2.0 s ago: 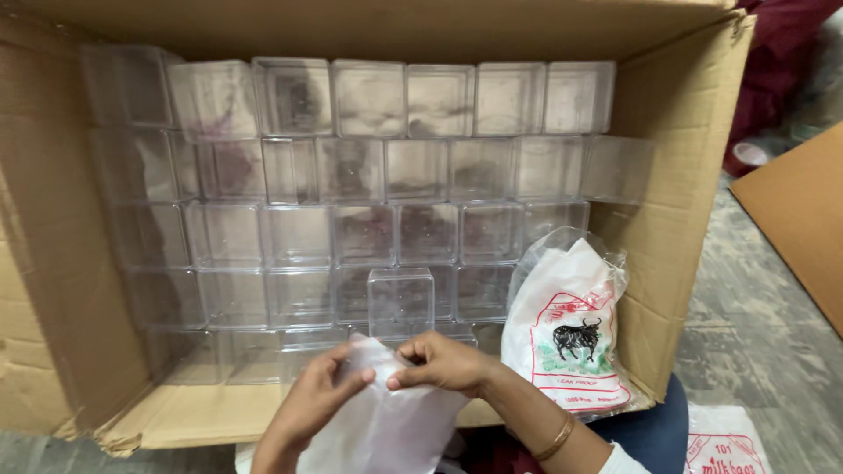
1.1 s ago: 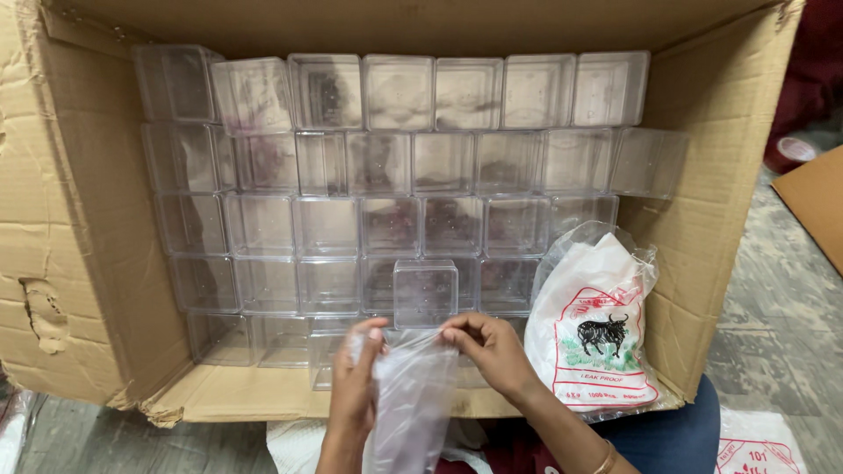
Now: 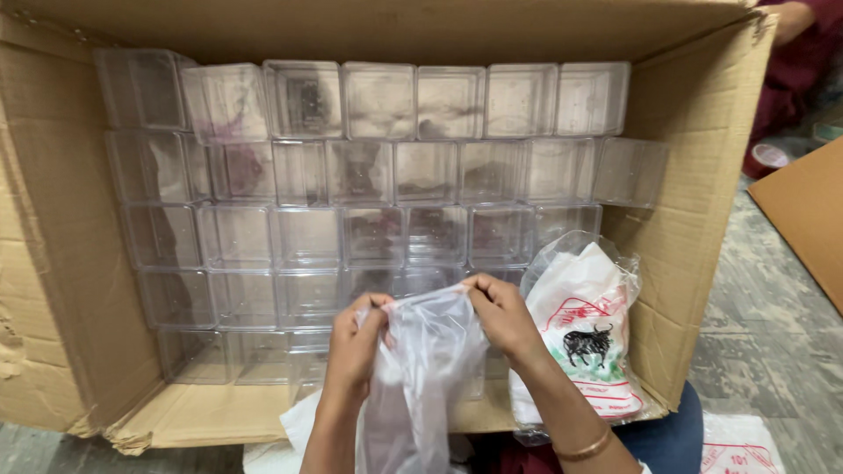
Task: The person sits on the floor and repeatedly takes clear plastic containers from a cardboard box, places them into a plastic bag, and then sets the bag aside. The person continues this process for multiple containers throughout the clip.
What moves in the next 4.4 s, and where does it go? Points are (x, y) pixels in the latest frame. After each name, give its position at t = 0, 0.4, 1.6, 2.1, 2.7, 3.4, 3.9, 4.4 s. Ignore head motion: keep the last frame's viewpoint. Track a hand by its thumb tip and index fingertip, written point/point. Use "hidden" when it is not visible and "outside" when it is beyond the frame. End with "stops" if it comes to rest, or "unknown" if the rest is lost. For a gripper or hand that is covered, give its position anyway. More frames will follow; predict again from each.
bunch of thin plastic bags: (323, 424) (336, 438) (386, 418) (381, 447) (334, 456) (297, 466) (398, 443) (395, 431)
clear plastic container: (424, 336) (451, 425) hidden hidden hidden hidden hidden hidden
clear plastic container: hidden hidden hidden (449, 363) (449, 363) (414, 399) (701, 312) hidden
thin translucent plastic bag: (421, 375) (452, 411) hidden hidden hidden hidden hidden hidden
thin translucent plastic bag: hidden hidden (417, 393) (434, 407) (446, 398) (412, 399) (698, 309) hidden
left hand: (386, 314)/(395, 310) (420, 322)/(422, 319) (409, 318)/(433, 321) (417, 345)/(432, 348) (418, 357)/(420, 332) (367, 344)/(369, 333) (400, 343)/(408, 338) (376, 333)/(402, 351)
right hand: (467, 293)/(459, 293) (478, 314)/(454, 346) (476, 345)/(468, 306) (473, 344)/(461, 338) (488, 344)/(474, 323) (437, 318)/(425, 327) (755, 303)/(719, 292) (779, 273)/(786, 272)

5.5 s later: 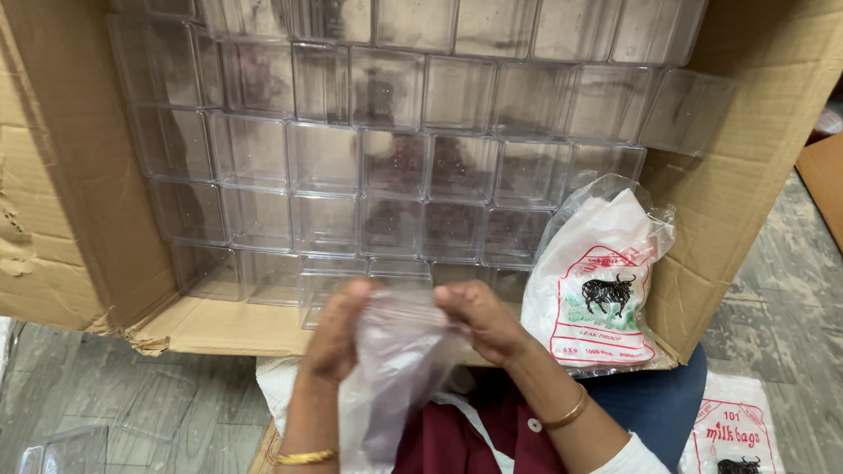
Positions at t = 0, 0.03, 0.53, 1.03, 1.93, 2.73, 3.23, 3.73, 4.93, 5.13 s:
bunch of thin plastic bags: (375, 395) (369, 402) (290, 401) (338, 434) (376, 365) (378, 381) (340, 425) (341, 426) (343, 326) (401, 313)
clear plastic container: (399, 280) (399, 280) (399, 280) (377, 338) (766, 350) hidden hidden hidden hidden hidden
clear plastic container: (329, 292) (329, 292) (329, 292) (329, 292) (329, 292) (329, 292) (329, 292) (365, 308) (780, 324) hidden
thin translucent plastic bag: (399, 355) (399, 356) (395, 347) (375, 343) (767, 348) hidden hidden hidden hidden hidden
thin translucent plastic bag: hidden hidden hidden hidden hidden hidden (372, 382) (373, 338) (778, 320) hidden
left hand: (363, 290)/(375, 302) (358, 287)/(367, 301) (358, 290)/(366, 269) (326, 290)/(333, 277) (365, 286)/(375, 276) (374, 292)/(387, 290) (316, 321)/(324, 333) (325, 298)/(323, 300) (348, 230)/(353, 223) (403, 224)/(418, 226)
right hand: (433, 289)/(434, 315) (450, 282)/(449, 310) (435, 281)/(418, 263) (406, 265)/(398, 263) (797, 346)/(782, 338) (413, 307)/(405, 303) (436, 298)/(433, 317) (415, 288)/(400, 271) (818, 324)/(811, 332) (797, 236)/(800, 240)

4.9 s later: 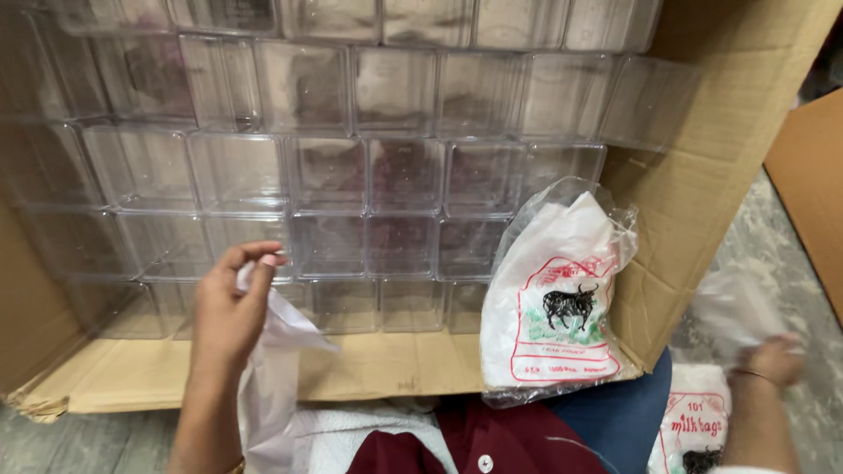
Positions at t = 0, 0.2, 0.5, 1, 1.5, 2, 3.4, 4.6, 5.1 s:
bunch of thin plastic bags: (274, 369) (341, 348) (339, 311) (166, 157) (263, 169) (189, 171) (195, 434) (310, 470) (309, 470)
milk bag packet with buffalo print: (557, 296) (557, 296) (557, 296) (557, 296) (557, 296) (557, 296) (601, 234) (577, 261) (577, 261)
clear plastic container: (224, 13) (224, 13) (224, 13) (224, 13) outside (212, 25) (212, 322) (253, 338) (253, 338)
clear plastic container: (329, 17) (329, 17) (329, 17) (329, 17) (369, 1) (322, 38) (295, 329) (377, 358) (373, 338)
clear plastic container: (428, 21) (428, 21) (428, 21) (428, 21) (461, 4) (433, 43) (371, 325) (375, 296) (337, 231)
clear plastic container: (519, 24) (519, 24) (519, 24) (519, 24) (555, 8) (544, 43) (435, 327) stops
clear plastic container: (610, 25) (610, 25) (610, 25) (610, 25) (645, 10) (656, 42) (462, 267) stops
left hand: (273, 257)/(282, 246) (337, 247)/(357, 245) (343, 199)/(350, 195) outside outside (184, 5)/outside (221, 336)/(173, 281) (374, 377)/(324, 313) (372, 369)/(323, 323)
right hand: (776, 313)/(769, 321) (755, 226)/(758, 231) (689, 127)/(725, 75) (637, 143)/(679, 64) (636, 13)/outside (648, 63)/outside (653, 227)/(662, 188) (337, 293)/(347, 283) (315, 224)/(321, 218)

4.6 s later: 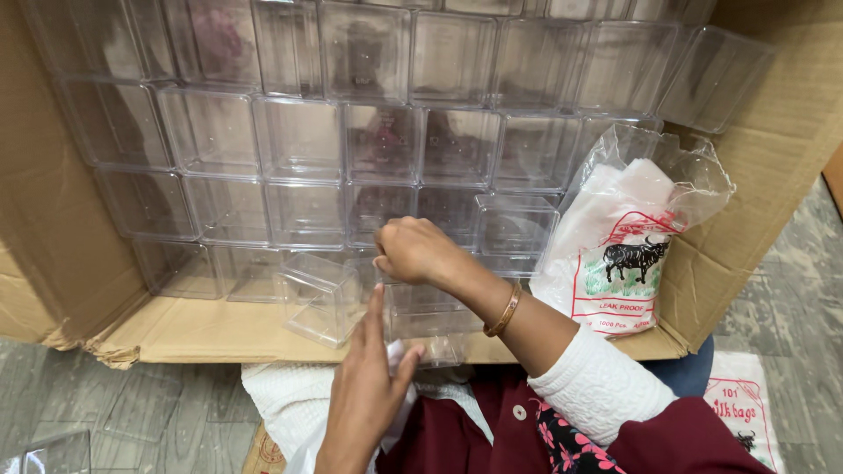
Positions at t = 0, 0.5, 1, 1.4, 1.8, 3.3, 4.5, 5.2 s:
bunch of thin plastic bags: (362, 428) (356, 430) (369, 396) (421, 399) (444, 378) (392, 459) (462, 384) (477, 377)
clear plastic container: (424, 327) (419, 307) (415, 289) stops
clear plastic container: (415, 270) (388, 201) (509, 291) stops
clear plastic container: (481, 299) (481, 299) (481, 299) hidden hidden (454, 327) (840, 324) hidden
thin translucent plastic bag: hidden hidden hidden hidden hidden (436, 389) (841, 321) hidden
left hand: (421, 345)/(372, 281) (415, 338)/(367, 293) (342, 313)/(353, 309) (419, 330)/(430, 306) (444, 300)/(456, 298) (403, 306)/(409, 291) (469, 280)/(479, 278) (493, 266)/(503, 267)
right hand: (379, 265)/(388, 256) (367, 192)/(372, 187) (365, 341)/(352, 286) (474, 345)/(469, 339) (495, 326)/(486, 316) (494, 303)/(480, 285) outside (520, 307)/(509, 285)

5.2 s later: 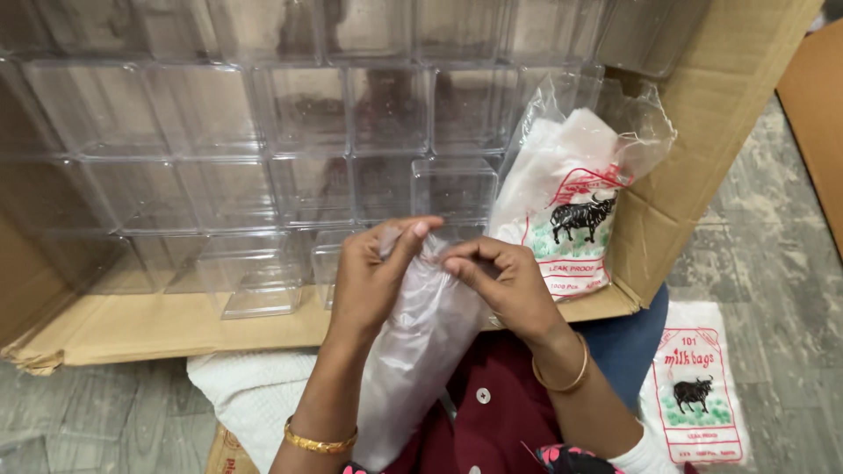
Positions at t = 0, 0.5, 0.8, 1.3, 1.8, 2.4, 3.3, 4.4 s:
bunch of thin plastic bags: (415, 342) (372, 358) (384, 346) (391, 357) (365, 383) (392, 329) (400, 331) (389, 356)
clear plastic container: (454, 198) (454, 198) (454, 198) (454, 198) (454, 198) (460, 242) (813, 252) hidden
thin translucent plastic bag: hidden (491, 330) (487, 359) (490, 365) (484, 354) (460, 269) (813, 252) hidden
left hand: (423, 229)/(437, 229) (366, 218)/(366, 243) (441, 268)/(449, 244) (447, 287)/(437, 279) (402, 298)/(400, 308) (402, 216)/(412, 212) (397, 228)/(409, 231) (400, 249)/(412, 257)
right hand: (457, 269)/(448, 248) (561, 230)/(532, 244) (472, 262)/(471, 256) (470, 268)/(461, 255) (526, 263)/(510, 292) (499, 205)/(486, 203) outside (431, 274)/(426, 267)

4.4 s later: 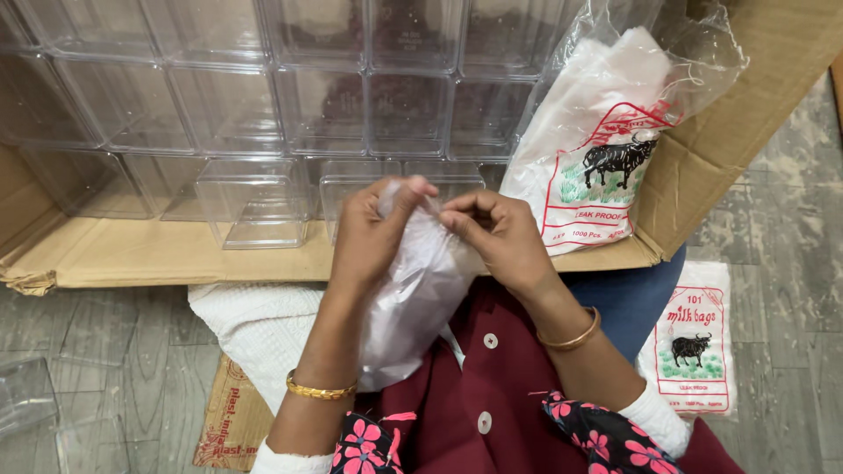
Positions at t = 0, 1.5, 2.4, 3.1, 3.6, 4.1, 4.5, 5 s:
bunch of thin plastic bags: (402, 296) (339, 347) (399, 294) (391, 298) (385, 301) (378, 303) (364, 320) (306, 329)
clear plastic container: (356, 195) (356, 195) (356, 195) (356, 195) (356, 195) (356, 195) (356, 195) (364, 215)
clear plastic container: (444, 184) (392, 228) (720, 216) hidden hidden hidden hidden hidden
thin translucent plastic bag: hidden (388, 276) (719, 214) hidden hidden hidden hidden hidden
thin translucent plastic bag: hidden hidden (487, 336) (470, 332) (472, 327) (465, 328) (444, 302) (393, 250)
left hand: (420, 185)/(431, 196) (340, 185)/(341, 172) (421, 196)/(442, 203) (441, 230)/(440, 206) (420, 232)/(427, 218) (417, 224)/(426, 216) (375, 221)/(383, 233) (322, 193)/(320, 171)
right hand: (448, 216)/(443, 209) (431, 171)/(422, 171) (746, 195)/(734, 192) (446, 237)/(448, 232) (450, 225)/(454, 215) (439, 239)/(446, 240) (467, 213)/(456, 234) (412, 197)/(395, 160)

